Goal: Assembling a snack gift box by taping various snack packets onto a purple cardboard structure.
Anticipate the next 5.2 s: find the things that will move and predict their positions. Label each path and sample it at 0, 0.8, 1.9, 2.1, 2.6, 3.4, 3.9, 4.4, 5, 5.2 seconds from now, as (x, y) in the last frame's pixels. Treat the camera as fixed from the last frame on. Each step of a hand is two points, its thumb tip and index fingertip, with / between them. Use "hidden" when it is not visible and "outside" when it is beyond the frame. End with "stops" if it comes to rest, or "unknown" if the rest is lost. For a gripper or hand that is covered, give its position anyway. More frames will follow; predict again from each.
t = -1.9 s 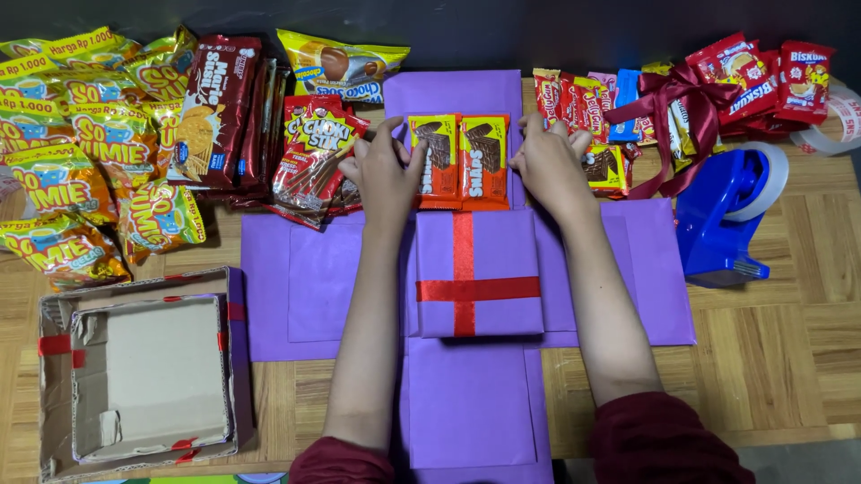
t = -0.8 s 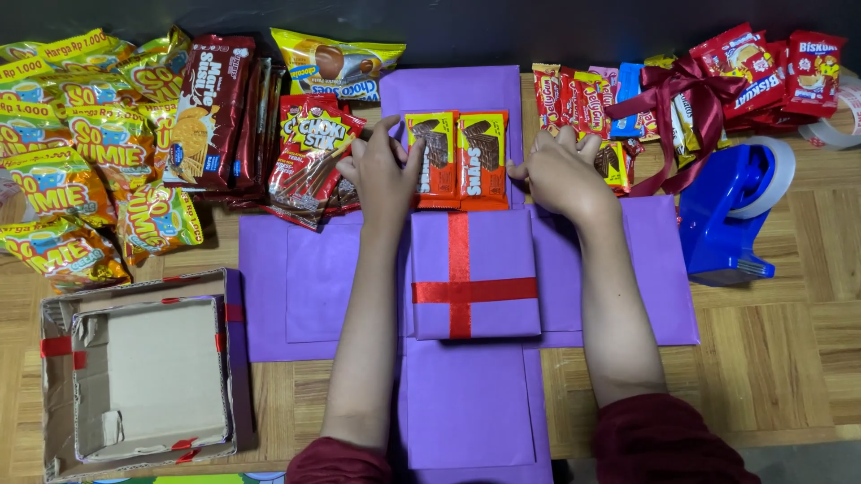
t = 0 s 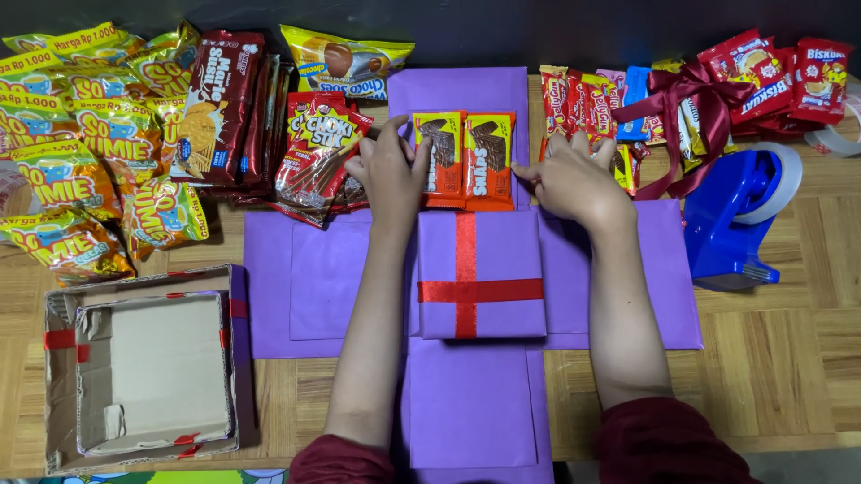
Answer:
strip of clear tape: hidden hidden hidden hidden hidden hidden (757, 288) (751, 297) (666, 256) (627, 233)
left hand: (430, 142)/(407, 118) (429, 143)/(408, 121) (428, 140)/(406, 121) (418, 131)/(400, 117) (495, 218)/(516, 174) (711, 288)/(753, 259) (711, 291)/(752, 260) (715, 287)/(752, 258) (648, 260)/(643, 252) (608, 228)/(607, 228)
right hand: (540, 187)/(521, 180) (540, 184)/(520, 177) (536, 185)/(507, 173) (531, 177)/(509, 157) (718, 174)/(715, 147) (780, 258)/(774, 256) (754, 295)/(764, 291) (758, 306)/(768, 308) (652, 291)/(655, 268) (609, 263)/(619, 246)

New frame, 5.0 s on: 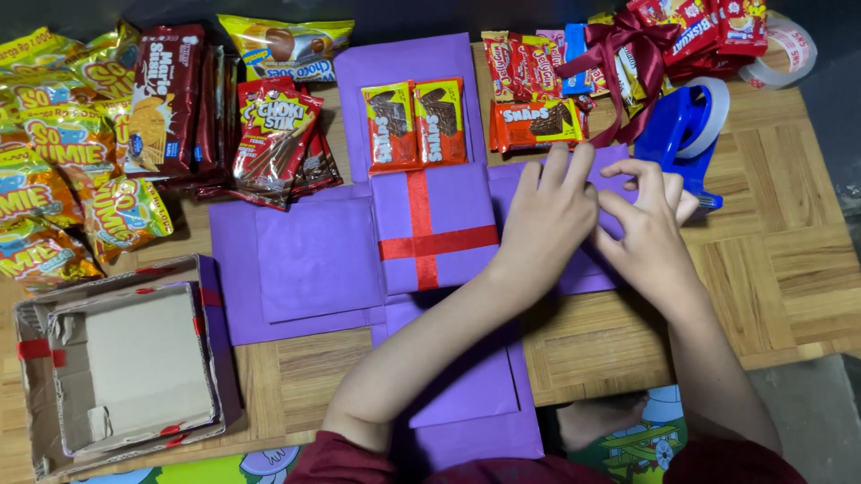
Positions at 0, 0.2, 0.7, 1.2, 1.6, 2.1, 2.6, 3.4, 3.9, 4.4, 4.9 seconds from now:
strip of clear tape: (596, 188) (555, 170) (411, 143) (371, 139) (371, 131) (372, 136) (373, 142) stops
left hand: (578, 193)/(574, 187) (535, 166)/(536, 167) (403, 151)/(376, 101) (370, 144)/(362, 143) (364, 137)/(357, 137) (357, 143)/(355, 145) (351, 140)/(354, 139) (356, 151)/(359, 146) (355, 153)/(360, 148) stops
right hand: (590, 225)/(589, 203) (546, 203)/(552, 185) (446, 163)/(432, 156) (413, 140)/(395, 146) (415, 131)/(390, 133) (390, 137)/(387, 126) (384, 144)/(384, 128) (381, 134)/(382, 125) (371, 137)/(376, 122) stops

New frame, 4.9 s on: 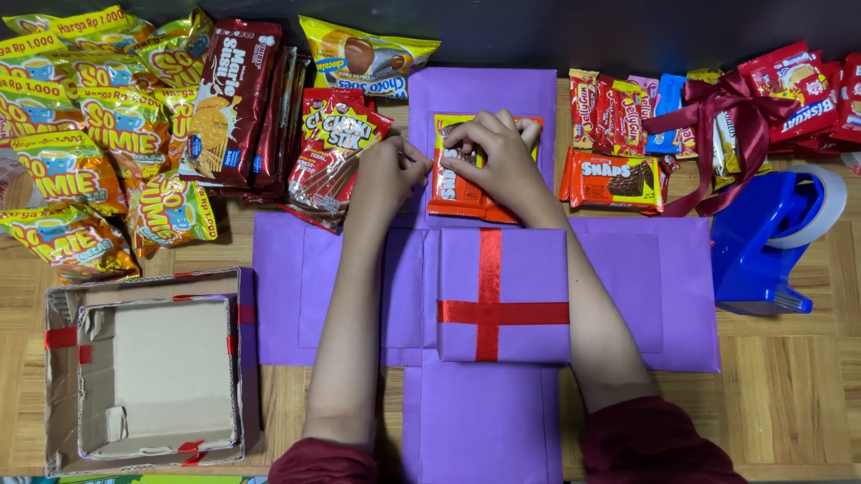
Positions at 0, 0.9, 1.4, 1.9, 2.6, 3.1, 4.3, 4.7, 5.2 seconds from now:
strip of clear tape: (436, 163) (433, 163) (433, 162) (432, 163) (437, 163) (437, 165) (463, 150) (458, 166) (456, 164)
left hand: (422, 170)/(423, 170) (419, 163)/(407, 156) (419, 160)/(416, 154) (417, 161)/(412, 151) (425, 169)/(409, 157) stops
right hand: (443, 162)/(448, 145) (442, 162)/(447, 146) (443, 162)/(448, 145) (442, 162)/(447, 146) (442, 162)/(449, 146) (442, 164)/(445, 145) (504, 147)/(503, 136) (490, 171)/(497, 161) (488, 165)/(495, 156)

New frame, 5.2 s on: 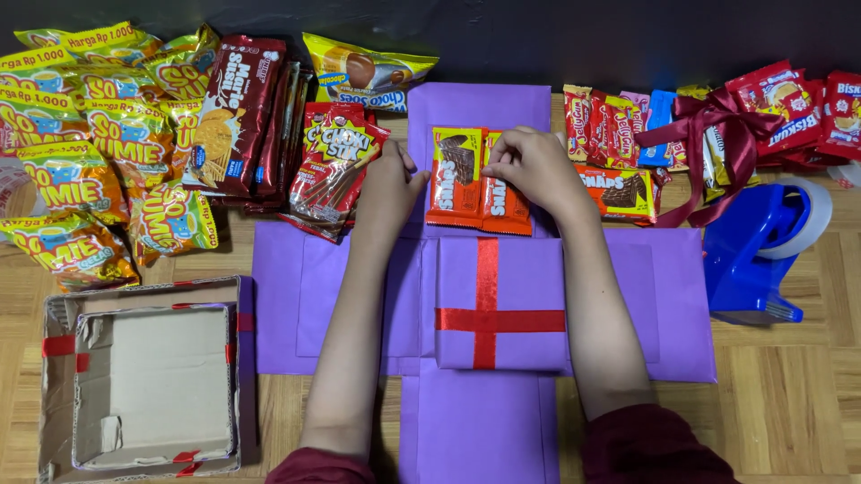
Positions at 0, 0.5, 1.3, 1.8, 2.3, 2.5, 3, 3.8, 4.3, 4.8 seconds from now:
strip of clear tape: (456, 173) (479, 165) (480, 183) (479, 185) hidden hidden hidden hidden hidden hidden
left hand: (427, 176)/(408, 168) (407, 187)/(415, 174) (400, 215)/(420, 180) (396, 214)/(422, 189) (396, 214)/(421, 200) (400, 209)/(419, 204) (397, 213)/(421, 184) (403, 213)/(428, 187) (403, 211)/(427, 188) (392, 220)/(404, 218)
right hand: (488, 174)/(494, 166) (547, 160)/(542, 165) (569, 206)/(548, 217) (572, 204)/(542, 208) (569, 207)/(541, 211) (571, 204)/(544, 212) (576, 195)/(545, 203) (523, 198)/(503, 201) (518, 202)/(491, 193) (542, 193)/(532, 180)

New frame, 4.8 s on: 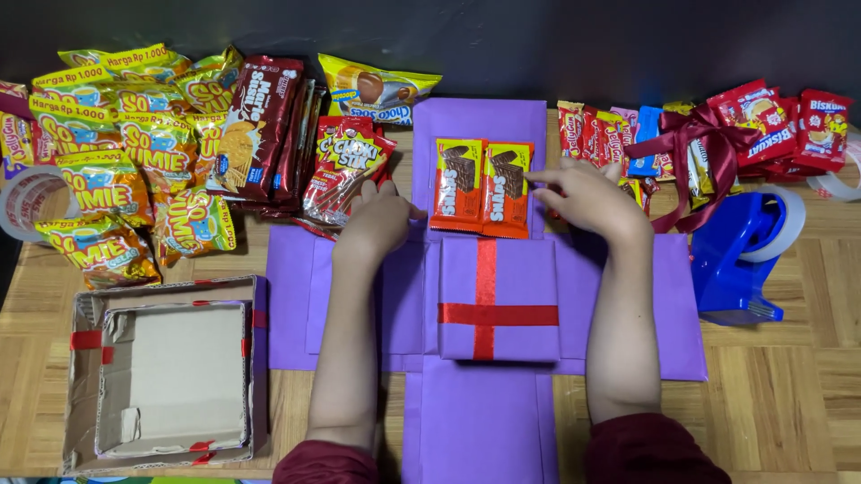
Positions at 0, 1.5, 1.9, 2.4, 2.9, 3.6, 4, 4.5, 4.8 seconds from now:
left hand: (397, 222)/(408, 221) (400, 213)/(426, 179) (404, 216)/(427, 179) (403, 219)/(428, 189) (403, 217)/(429, 194) (404, 218)/(426, 182) (396, 224)/(425, 194) (454, 195)/(451, 189) (538, 222)/(537, 214)
right hand: (538, 196)/(528, 185) (539, 194)/(529, 189) (508, 200)/(493, 190) (520, 200)/(512, 201) (549, 203)/(548, 216) (549, 205)/(548, 219) (549, 204)/(539, 208) (625, 197)/(622, 174) (601, 230)/(602, 183)

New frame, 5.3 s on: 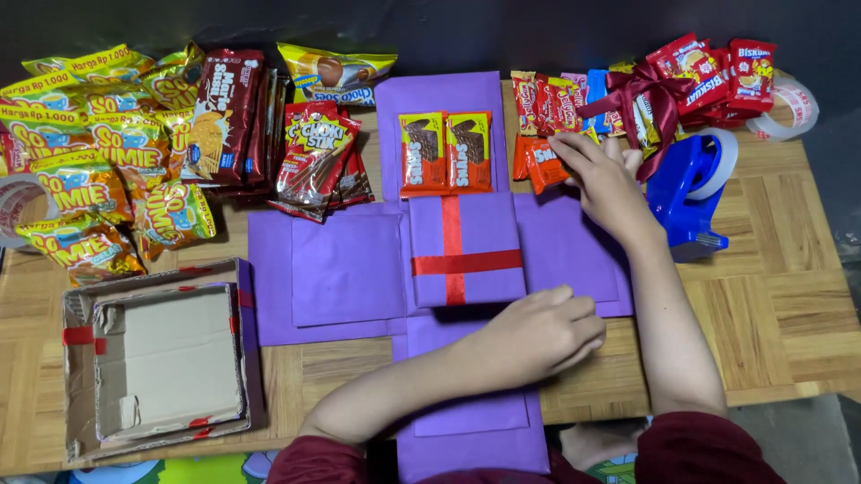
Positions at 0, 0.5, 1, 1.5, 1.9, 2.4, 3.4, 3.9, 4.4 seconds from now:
orange and yellow Snaps packet: (556, 160) (553, 334) (445, 360) (443, 349) (443, 349) (443, 349) (448, 355) (437, 364) (439, 368)
orange and yellow Snaps packet: hidden (554, 164) (554, 164) (554, 164) (554, 164) (553, 163) (502, 355) (486, 371) (486, 373)
left hand: (595, 341)/(584, 334) (461, 388)/(465, 387) (402, 351)/(396, 354) (557, 379)/(555, 373) (582, 279)/(586, 250) (575, 272)/(571, 232) (461, 374)/(458, 315) (447, 388)/(447, 331) (455, 388)/(453, 331)
right hand: (564, 177)/(551, 145) (577, 351)/(533, 322) (457, 370)/(424, 372) (579, 279)/(568, 272) (558, 179)/(559, 147) (554, 187)/(554, 142) (529, 344)/(495, 331) (530, 363)/(479, 360) (520, 368)/(477, 365)

